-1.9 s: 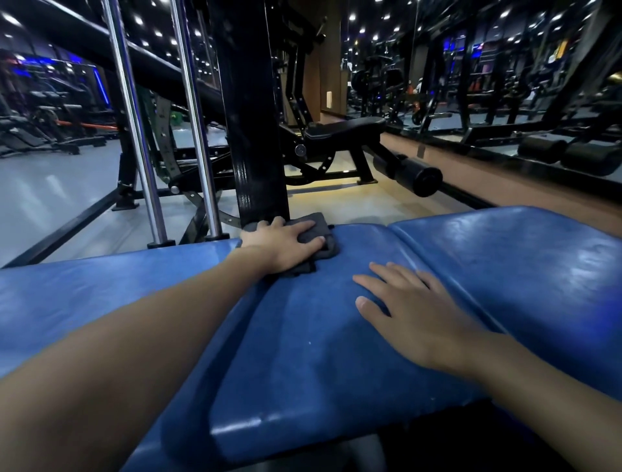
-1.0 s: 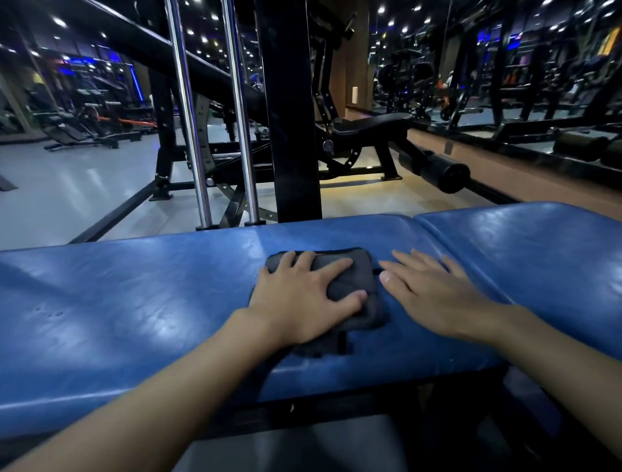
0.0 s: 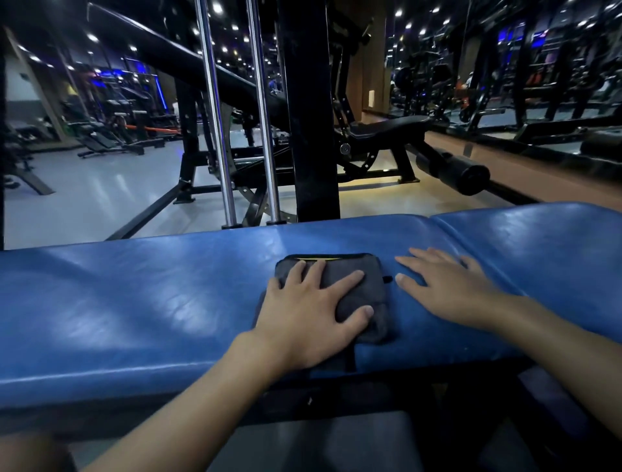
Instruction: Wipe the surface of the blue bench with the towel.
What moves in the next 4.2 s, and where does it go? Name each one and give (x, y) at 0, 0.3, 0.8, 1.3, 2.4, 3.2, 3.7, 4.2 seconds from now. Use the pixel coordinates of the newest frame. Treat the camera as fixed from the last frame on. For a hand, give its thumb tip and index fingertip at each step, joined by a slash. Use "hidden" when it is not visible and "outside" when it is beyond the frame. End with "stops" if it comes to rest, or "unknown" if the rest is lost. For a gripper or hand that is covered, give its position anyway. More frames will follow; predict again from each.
dark gray folded towel: (326, 304) (326, 298) (320, 228) (312, 283) (309, 235) (289, 288) (295, 230) (283, 290)
left hand: (370, 309)/(359, 267) (368, 304)/(351, 262) (343, 225)/(333, 210) (348, 291)/(341, 258) (335, 233)/(330, 218) (328, 283)/(318, 257) (321, 221)/(312, 212) (320, 289)/(317, 259)
right hand: (396, 273)/(395, 254) (395, 259)/(390, 245) (366, 265)/(365, 246) (374, 256)/(373, 239) (368, 269)/(366, 249) (356, 262)/(355, 248) (357, 270)/(350, 254) (363, 266)/(353, 259)

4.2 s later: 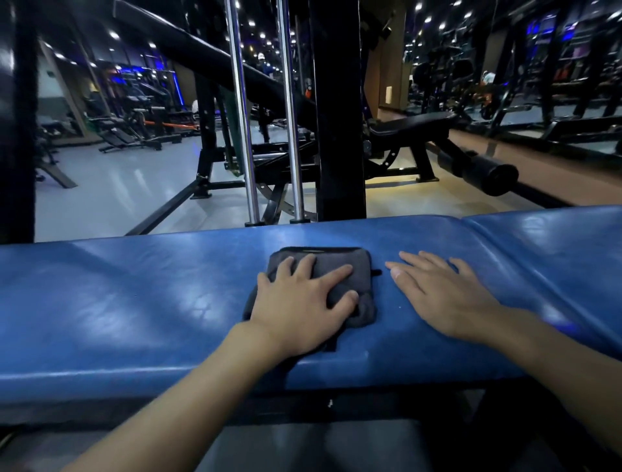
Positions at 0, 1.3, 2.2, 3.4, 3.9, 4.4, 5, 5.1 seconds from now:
dark gray folded towel: (314, 292) (313, 259) (310, 262) (300, 320) (299, 244) (294, 252) (279, 317) (281, 300)
left hand: (353, 292)/(349, 261) (345, 257)/(334, 233) (341, 257)/(330, 235) (341, 319)/(325, 276) (323, 240)/(315, 220) (320, 252)/(316, 231) (313, 314)/(306, 273) (312, 296)/(306, 262)
right hand: (398, 269)/(385, 261) (381, 272)/(373, 257) (369, 275)/(362, 255) (368, 262)/(364, 253) (349, 272)/(349, 254) (354, 269)/(351, 255) (349, 261)/(350, 263) (341, 272)/(344, 257)

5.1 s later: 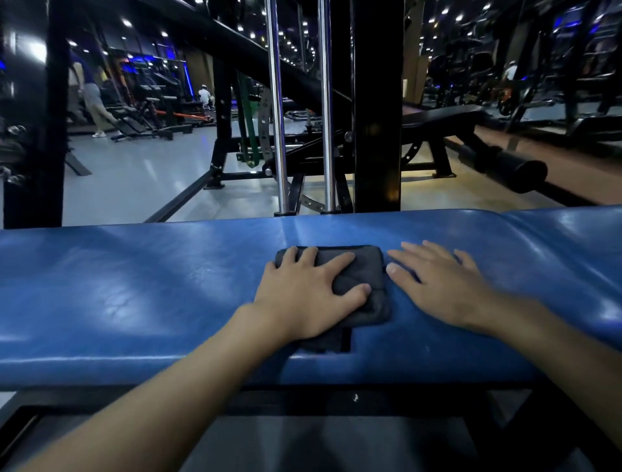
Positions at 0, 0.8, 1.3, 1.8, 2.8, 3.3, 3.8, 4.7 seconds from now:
dark gray folded towel: (328, 291) (325, 243) (321, 313) (318, 248) (308, 307) (306, 268) (309, 226) (295, 301)
left hand: (367, 288)/(350, 253) (353, 241)/(343, 219) (361, 318)/(344, 264) (345, 242)/(336, 220) (343, 314)/(332, 267) (338, 265)/(326, 237) (333, 220)/(323, 204) (335, 297)/(322, 258)
right hand: (390, 265)/(387, 249) (392, 264)/(383, 251) (394, 262)/(384, 265) (375, 262)/(373, 247) (378, 260)/(375, 249) (361, 256)/(362, 243) (364, 255)/(360, 243) (358, 254)/(356, 265)

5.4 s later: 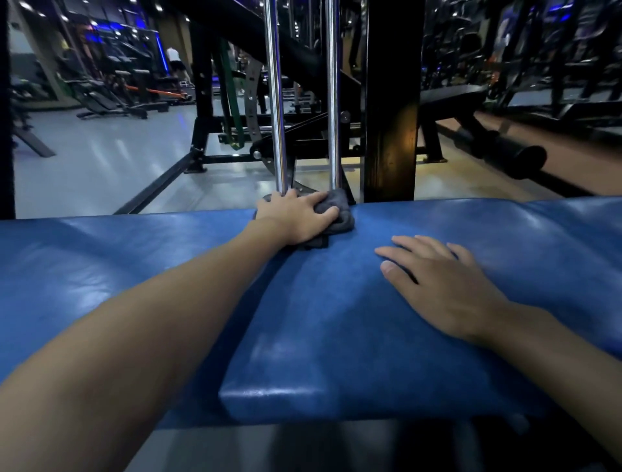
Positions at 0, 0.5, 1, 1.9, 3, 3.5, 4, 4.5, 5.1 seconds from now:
dark gray folded towel: (308, 216) (299, 301) (294, 312) (290, 237) (279, 234) (271, 245) (231, 346) (253, 257) (258, 236)
left hand: (335, 208)/(324, 193) (347, 303)/(337, 256) (343, 314)/(322, 259) (319, 239)/(312, 213) (310, 229)/(300, 204) (304, 246)/(299, 217) (277, 361)/(273, 290) (283, 255)/(275, 224) (285, 234)/(282, 211)
right hand: (387, 260)/(373, 247) (391, 258)/(375, 252) (367, 264)/(366, 241) (367, 268)/(363, 248) (338, 272)/(343, 247) (342, 268)/(343, 249) (336, 253)/(338, 261) (313, 257)/(316, 244) (315, 255)/(315, 248)

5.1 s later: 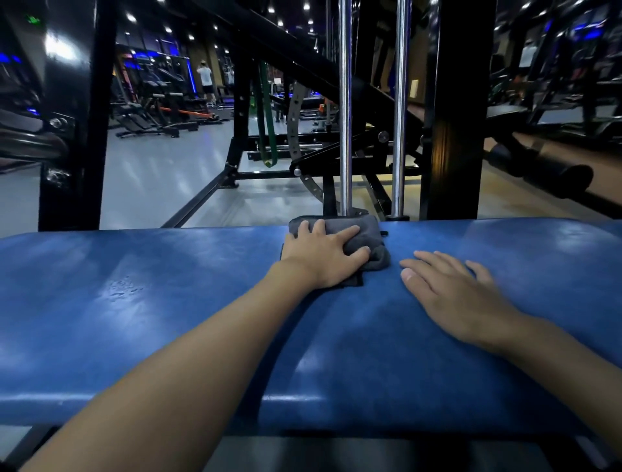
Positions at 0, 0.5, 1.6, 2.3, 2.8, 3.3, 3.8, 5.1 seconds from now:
dark gray folded towel: (336, 249) (330, 324) (323, 239) (308, 346) (302, 251) (295, 251) (269, 356) (280, 266)
left hand: (367, 248)/(356, 226) (372, 336)/(356, 282) (350, 242)/(343, 221) (365, 358)/(343, 296) (331, 244)/(322, 224) (325, 248)/(322, 229) (316, 367)/(310, 301) (310, 264)/(305, 244)
right hand: (406, 269)/(396, 262) (403, 270)/(396, 268) (386, 267)/(382, 250) (386, 261)/(388, 284) (357, 275)/(360, 255) (362, 269)/(358, 256) (364, 270)/(359, 267) (347, 264)/(344, 258)

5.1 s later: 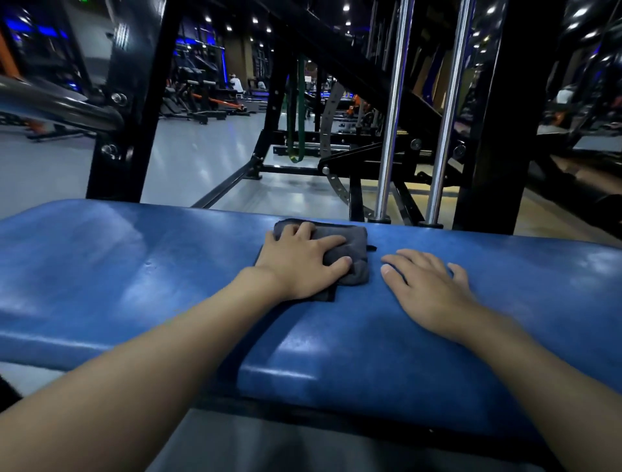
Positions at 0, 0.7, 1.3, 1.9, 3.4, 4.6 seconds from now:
dark gray folded towel: (317, 257) (305, 299) (315, 228) (271, 316) (278, 282) (279, 230)
left hand: (348, 258)/(342, 239) (343, 303)/(334, 262) (339, 224)/(336, 211) (304, 331)/(312, 279) (303, 288)/(308, 259) (305, 228)/(303, 211)
right hand: (386, 263)/(380, 257) (368, 269)/(365, 258) (366, 274)/(364, 257) (374, 270)/(368, 263) (354, 269)/(353, 259) (336, 271)/(337, 256)

